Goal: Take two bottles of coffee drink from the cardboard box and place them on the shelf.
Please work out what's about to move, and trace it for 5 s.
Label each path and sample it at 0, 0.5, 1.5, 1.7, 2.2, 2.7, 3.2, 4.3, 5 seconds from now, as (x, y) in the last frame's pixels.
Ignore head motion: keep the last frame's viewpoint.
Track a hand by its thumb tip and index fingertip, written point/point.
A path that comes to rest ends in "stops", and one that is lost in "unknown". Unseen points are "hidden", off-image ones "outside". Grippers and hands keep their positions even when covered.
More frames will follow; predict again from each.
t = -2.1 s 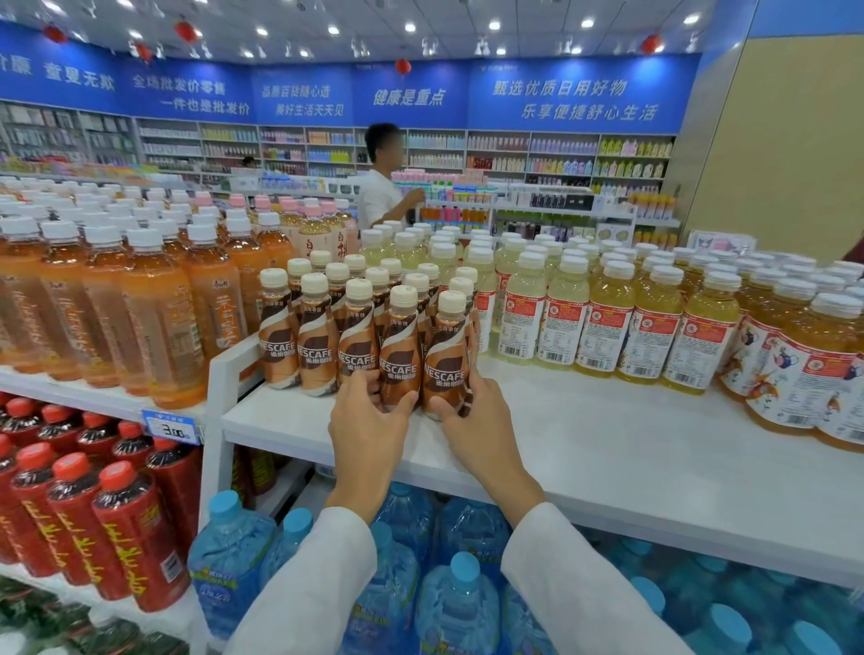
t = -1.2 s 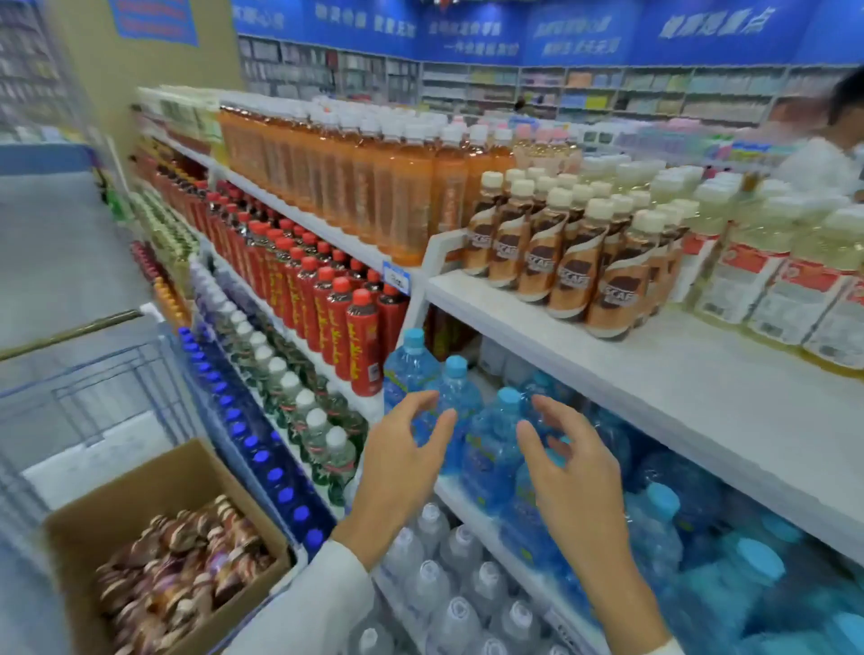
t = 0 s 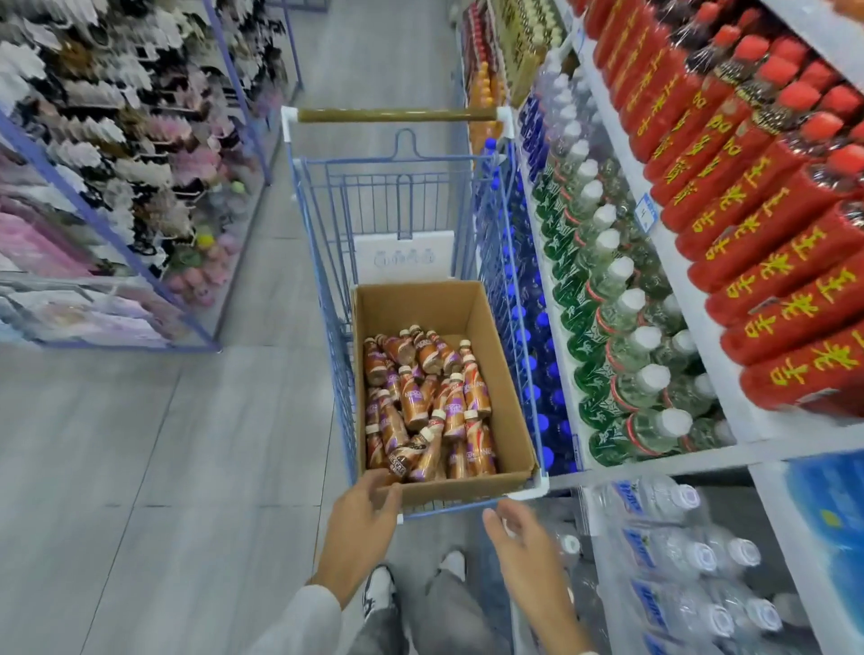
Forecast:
brown-label Nescafe bottle: (406, 458) (412, 449) (382, 374) (383, 374) (407, 352) (522, 394) outside hidden hidden
brown-label Nescafe bottle: (427, 352) (427, 352) (420, 336) (422, 348) (458, 361) (606, 421) outside hidden hidden
left hand: (399, 483)/(392, 471) (414, 460)/(381, 440) (397, 370)/(387, 378) (400, 369)/(389, 382) (426, 361)/(420, 365) (540, 422)/(540, 419) outside unknown
right hand: (487, 511)/(493, 498) (495, 441)/(495, 437) (413, 347)/(432, 341) (411, 354)/(427, 352) (448, 356)/(453, 364) (581, 442)/(590, 427) outside unknown

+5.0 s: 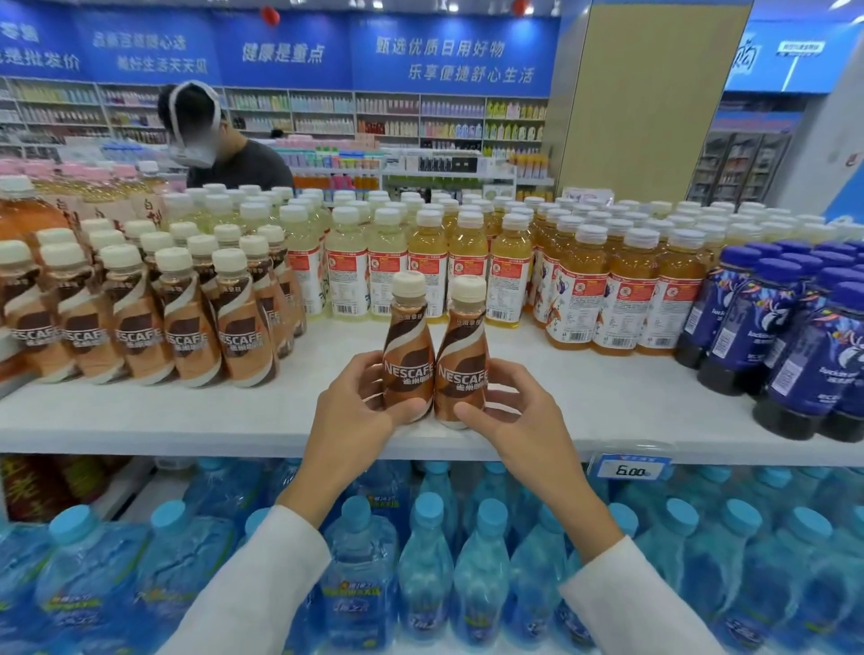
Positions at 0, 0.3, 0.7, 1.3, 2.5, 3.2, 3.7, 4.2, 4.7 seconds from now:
brown-label Nescafe bottle: (408, 348) (408, 348) (282, 358) (5, 347) outside stops
brown-label Nescafe bottle: (463, 352) (463, 351) (337, 358) (65, 346) (36, 336) stops
left hand: (428, 402)/(395, 353) (431, 397)/(392, 355) (297, 408)/(261, 366) (36, 396)/outside (11, 385)/outside (8, 411)/outside outside outside outside
right hand: (457, 406)/(478, 363) (444, 405)/(478, 358) (313, 417)/(344, 366) (50, 400)/(97, 357) (22, 388)/(77, 345) (24, 415)/(85, 363) outside outside outside

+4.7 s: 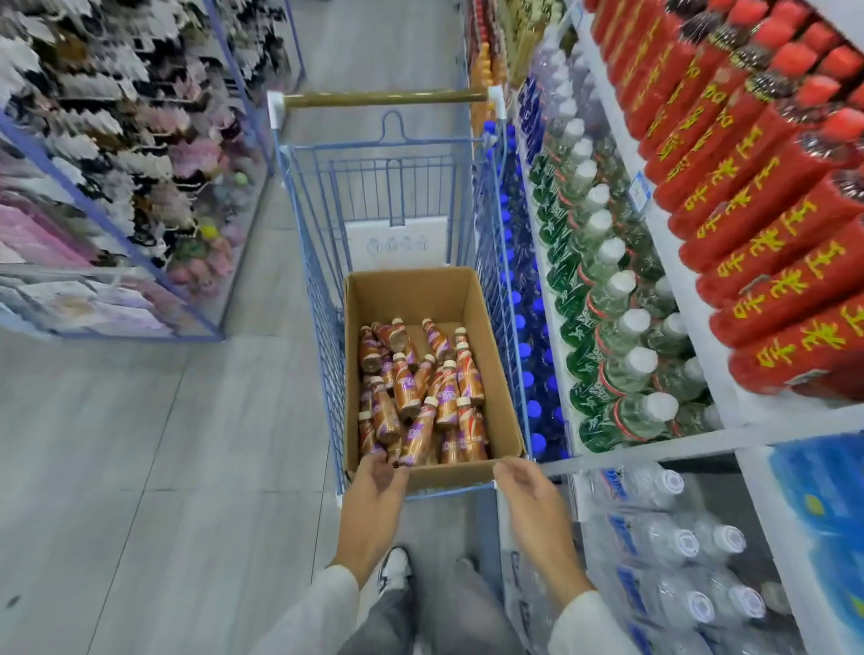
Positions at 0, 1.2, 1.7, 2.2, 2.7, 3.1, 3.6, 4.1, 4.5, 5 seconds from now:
purple-label Nescafe bottle: (420, 434) (419, 402) (405, 386) (527, 390) outside hidden hidden hidden hidden hidden
purple-label Nescafe bottle: (471, 429) (467, 418) (470, 398) (605, 421) hidden hidden hidden hidden hidden hidden
left hand: (407, 462)/(394, 450) (433, 411)/(409, 413) (421, 399)/(402, 402) (540, 431)/(530, 426) outside unknown
right hand: (498, 463)/(496, 458) (458, 433)/(479, 426) (453, 405)/(472, 399) (577, 429)/(602, 422) outside unknown

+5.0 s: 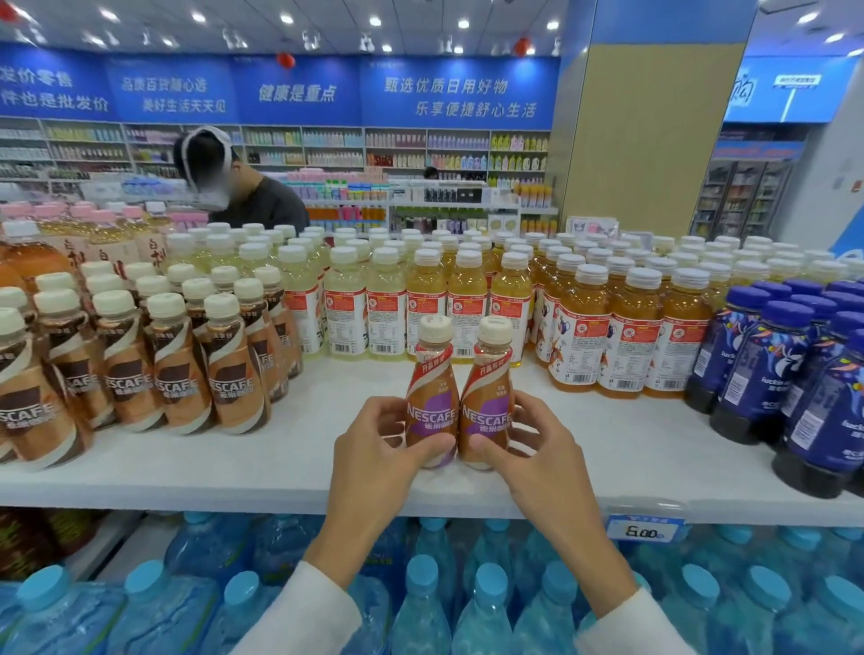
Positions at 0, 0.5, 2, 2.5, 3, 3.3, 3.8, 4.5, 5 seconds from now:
purple-label Nescafe bottle: (432, 392) (379, 329) stops
purple-label Nescafe bottle: (486, 393) (412, 329) (411, 317) stops
left hand: (450, 432)/(409, 398) (392, 364)/(375, 340) (368, 408)/(349, 383) outside outside unknown
right hand: (467, 436)/(492, 393) (406, 363)/(428, 334) (451, 412)/(453, 387) outside/(392, 626) outside outside unknown

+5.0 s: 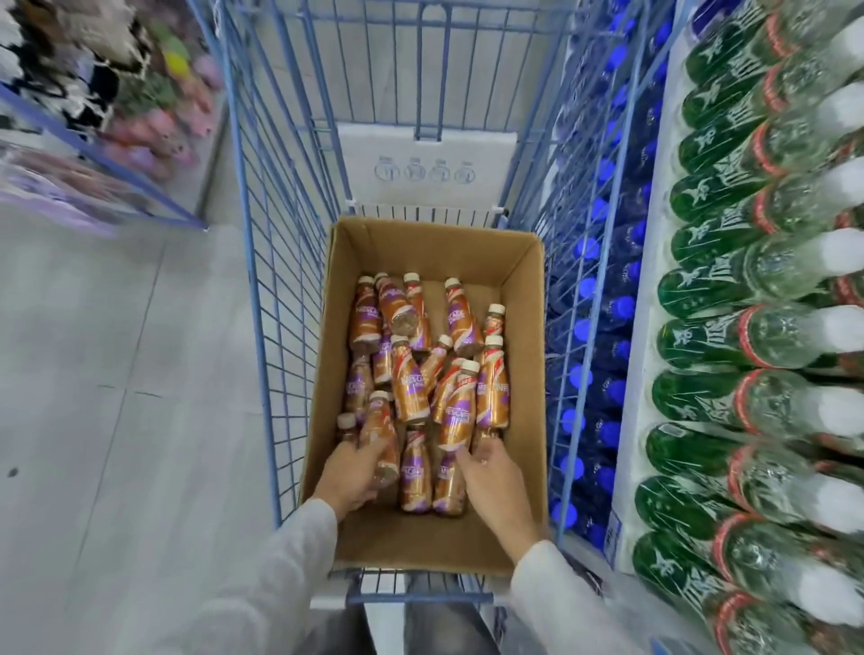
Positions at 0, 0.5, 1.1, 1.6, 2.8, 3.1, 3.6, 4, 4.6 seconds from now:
purple-label Nescafe bottle: (379, 438) (343, 485) (388, 560) hidden hidden hidden hidden hidden hidden
purple-label Nescafe bottle: (459, 408) (457, 403) (522, 469) outside hidden hidden hidden hidden hidden
left hand: (388, 439)/(374, 450) (353, 515)/(334, 509) (376, 622)/(395, 530) outside unknown
right hand: (457, 442)/(466, 438) (434, 428)/(473, 426) (463, 590)/(510, 508) unknown

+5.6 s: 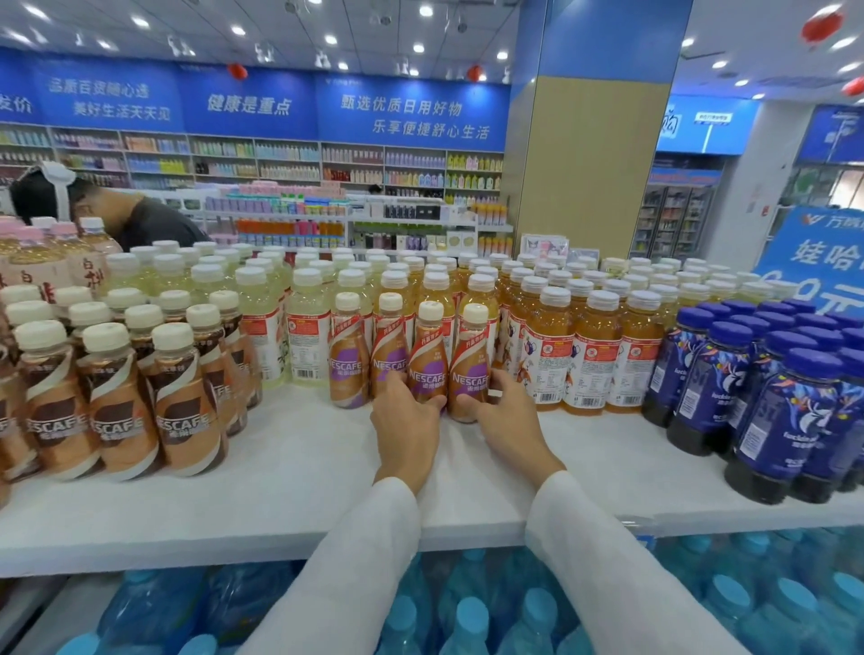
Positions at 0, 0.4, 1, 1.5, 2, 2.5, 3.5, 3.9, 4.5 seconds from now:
left hand: (446, 393)/(411, 375) (443, 387)/(411, 371) (441, 383)/(411, 368) (432, 384)/(403, 372) (357, 385)/(317, 352) (353, 387)/(333, 356) (381, 378)/(350, 363) (356, 376)/(309, 346) (355, 383)/(328, 356)
right hand: (458, 399)/(473, 370) (459, 390)/(475, 363) (458, 386)/(474, 357) (458, 388)/(483, 358) (377, 357)/(398, 334) (374, 359)/(411, 332) (477, 368)/(505, 354) (431, 384)/(473, 346) (445, 388)/(471, 346)

